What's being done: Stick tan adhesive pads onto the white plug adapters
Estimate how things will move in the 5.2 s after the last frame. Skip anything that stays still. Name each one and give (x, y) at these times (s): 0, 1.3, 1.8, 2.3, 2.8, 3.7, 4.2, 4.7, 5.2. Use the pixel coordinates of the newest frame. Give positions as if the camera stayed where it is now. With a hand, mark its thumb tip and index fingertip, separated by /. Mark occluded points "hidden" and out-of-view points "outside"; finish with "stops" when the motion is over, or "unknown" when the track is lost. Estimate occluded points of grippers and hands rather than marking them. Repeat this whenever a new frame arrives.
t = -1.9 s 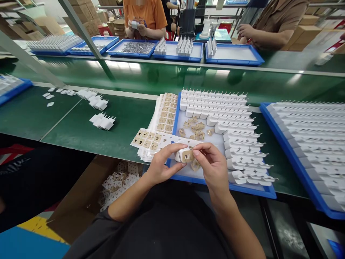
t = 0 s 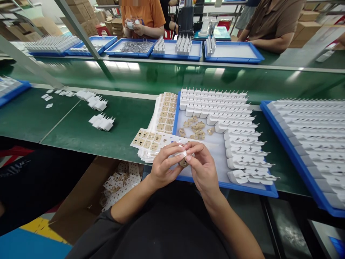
white plug adapter: (182, 156) (118, 127) (113, 126) stops
white plug adapter: hidden hidden hidden hidden hidden hidden (228, 164) (190, 158) (192, 153)
white backing sheet with tan pads: (164, 141) (165, 147) (176, 146) (178, 144) (171, 148) (187, 135) stops
tan adhesive pad: hidden hidden hidden hidden hidden (205, 204) (232, 197) (195, 170) (195, 161)
left hand: (185, 161)/(186, 157) (118, 130)/(113, 126) (155, 136)/(156, 121) (165, 135)/(165, 131) (172, 138)/(172, 131) (221, 164)/(217, 153) (229, 170)/(221, 158) (193, 167)/(190, 153) (191, 162)/(191, 148)
right hand: (186, 156)/(188, 155) (186, 142)/(188, 139) (189, 140)/(186, 138) (202, 135)/(196, 132) (175, 138)/(172, 138) (214, 208)/(212, 210) (242, 197)/(242, 199) (203, 168)/(203, 169) (202, 157)/(202, 158)

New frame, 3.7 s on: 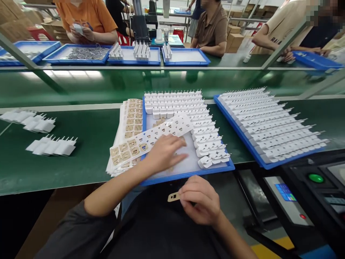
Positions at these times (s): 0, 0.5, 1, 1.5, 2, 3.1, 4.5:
white plug adapter: hidden (195, 155) (154, 159) (151, 153) (151, 155) (148, 155) (147, 154)
tan adhesive pad: (174, 196) (198, 181) (162, 167) (163, 159) (162, 156) (160, 157) (158, 158)
left hand: (187, 155)/(184, 146) (192, 158)/(186, 150) (163, 165)/(158, 153) (161, 161)/(159, 148) (163, 163)/(160, 150) (163, 162)/(160, 151) (162, 163)/(154, 156)
right hand: (183, 197)/(179, 199) (205, 178)/(205, 180) (169, 163)/(169, 164) (169, 154)/(169, 154) (167, 153)/(168, 153) (163, 153)/(165, 153) (161, 156)/(159, 150)

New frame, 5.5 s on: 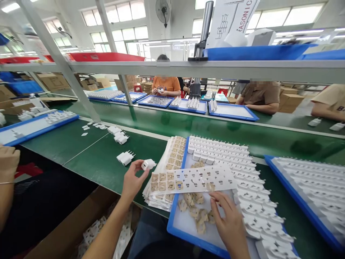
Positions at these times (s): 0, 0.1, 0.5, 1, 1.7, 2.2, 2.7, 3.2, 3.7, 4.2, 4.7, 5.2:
white plug adapter: (149, 165) (143, 164) (136, 165) (129, 157) (130, 159) stops
white plug adapter: hidden hidden hidden hidden hidden hidden hidden hidden hidden hidden (214, 205) (193, 194)
tan adhesive pad: hidden hidden hidden hidden hidden hidden hidden hidden (191, 200) outside (214, 239) (194, 218)
left hand: (149, 168)/(145, 162) (142, 167)/(138, 161) (136, 167)/(133, 163) (132, 161)/(129, 154) (172, 183)/(173, 173) (181, 175)/(176, 170) (182, 179)/(181, 167) (183, 185)/(185, 171) (182, 179)/(182, 164) (256, 245)/(258, 227) (218, 215)/(211, 196) (196, 207)/(195, 190)
right hand: (214, 200)/(210, 195) (212, 201)/(208, 196) (211, 201)/(207, 198) (208, 200)/(206, 193) (184, 196)/(178, 181) (185, 187)/(181, 180) (189, 184)/(184, 178) (189, 184)/(186, 185) (199, 199)/(198, 200) (214, 258)/outside (222, 234)/(221, 237) (199, 211)/(199, 213)

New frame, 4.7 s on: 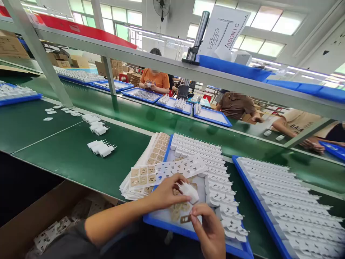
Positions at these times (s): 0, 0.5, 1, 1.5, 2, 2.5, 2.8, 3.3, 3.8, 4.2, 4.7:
white plug adapter: (189, 192) (170, 183) (170, 188) (170, 188) (170, 188) stops
tan adhesive pad: (185, 219) (171, 204) (176, 193) (174, 191) (173, 191) (172, 191) (171, 194) (171, 196) stops
left hand: (191, 200)/(187, 185) (173, 195)/(173, 181) (171, 200)/(175, 183) (171, 200)/(174, 184) (170, 200)/(175, 184) (171, 199)/(171, 186) (170, 197)/(171, 189) (170, 197)/(171, 192) (171, 201)/(170, 190) (170, 198)/(170, 190) (169, 199)/(171, 193)
right hand: (193, 214)/(192, 216) (176, 198)/(176, 200) (181, 187)/(183, 187) (179, 187)/(181, 186) (177, 188)/(179, 186) (181, 185)/(184, 181) (175, 189)/(175, 185) (175, 189)/(175, 188) (176, 194)/(173, 191) (175, 193)/(174, 185) (175, 191)/(173, 189)

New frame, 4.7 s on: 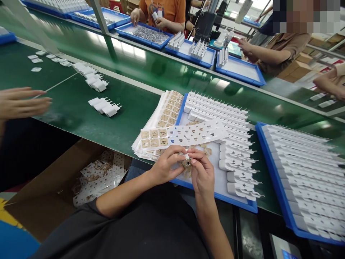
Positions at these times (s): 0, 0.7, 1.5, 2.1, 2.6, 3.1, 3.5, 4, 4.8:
white plug adapter: (113, 110) (113, 110) (113, 110) (114, 109) (87, 106) (81, 107) stops
white plug adapter: (187, 160) (186, 160) (124, 117) (120, 112) (93, 108) (87, 110) stops
white backing sheet with tan pads: (184, 135) (184, 135) (184, 135) (184, 135) (184, 135) (184, 135) (186, 134) (192, 144) (191, 140)
tan adhesive pad: (187, 163) (187, 163) (119, 120) hidden hidden hidden hidden hidden hidden
left hand: (184, 164)/(187, 160) (185, 167)/(187, 159) (124, 122)/(122, 115) (122, 117)/(114, 100) (95, 111)/(81, 98) (148, 125)/(144, 121) (158, 134)/(153, 130) (169, 140)/(166, 133) (185, 133)/(185, 129)
right hand: (191, 158)/(190, 157) (192, 161)/(190, 160) (208, 151)/(207, 146) (206, 153)/(205, 148) (202, 153)/(201, 148) (202, 153)/(198, 149) (189, 149)/(185, 145) (173, 141)/(167, 139) (192, 174)/(190, 174)

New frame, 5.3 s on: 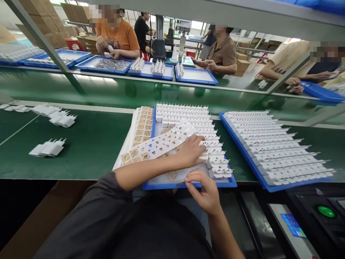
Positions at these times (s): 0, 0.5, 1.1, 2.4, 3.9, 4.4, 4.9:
white plug adapter: (203, 155) (164, 159) (165, 166) (163, 164) (163, 164) (114, 145) (60, 145)
tan adhesive pad: (181, 183) (163, 177) (167, 167) (163, 166) (161, 170) hidden hidden
left hand: (204, 161)/(202, 152) (161, 163)/(163, 155) (169, 174)/(169, 158) (168, 172)/(168, 159) (166, 170)/(164, 158) (116, 152)/(107, 144) (67, 145)/(56, 145)
right hand: (188, 182)/(186, 183) (168, 172)/(168, 173) (173, 162)/(172, 162) (167, 161)/(168, 157) (167, 172)/(165, 173) (184, 150)/(183, 146) (181, 152)/(180, 150)

